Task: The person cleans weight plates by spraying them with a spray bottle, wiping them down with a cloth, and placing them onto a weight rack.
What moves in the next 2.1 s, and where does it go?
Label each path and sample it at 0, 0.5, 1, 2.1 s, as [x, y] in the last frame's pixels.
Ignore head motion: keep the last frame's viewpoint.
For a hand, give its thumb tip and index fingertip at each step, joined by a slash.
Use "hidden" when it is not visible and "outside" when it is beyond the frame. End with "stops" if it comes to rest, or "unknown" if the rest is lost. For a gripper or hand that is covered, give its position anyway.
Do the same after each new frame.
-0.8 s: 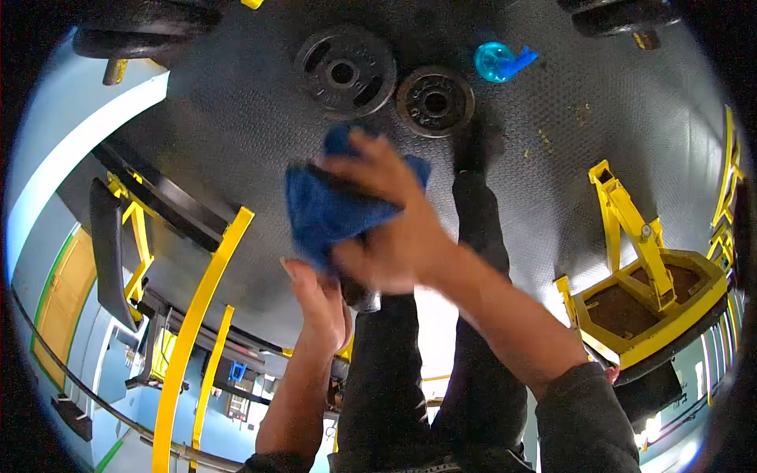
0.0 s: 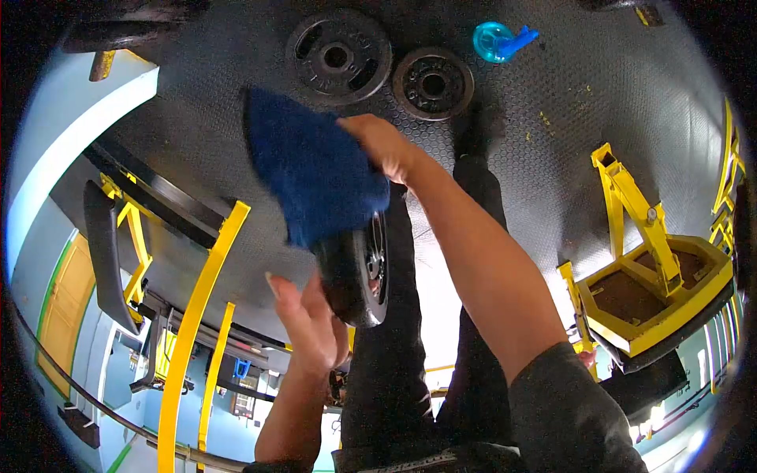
black weight plate: [345, 242] [357, 213] [344, 183] [476, 447]
blue cloth: [313, 166] [414, 221] [387, 201] [549, 128]
left hand: [258, 282]/[338, 244] [273, 249]/[357, 233] [317, 190]/[352, 178] outside
right hand: [333, 146]/[327, 137] [397, 222]/[372, 231] [399, 236]/[399, 220] [576, 291]/[524, 301]

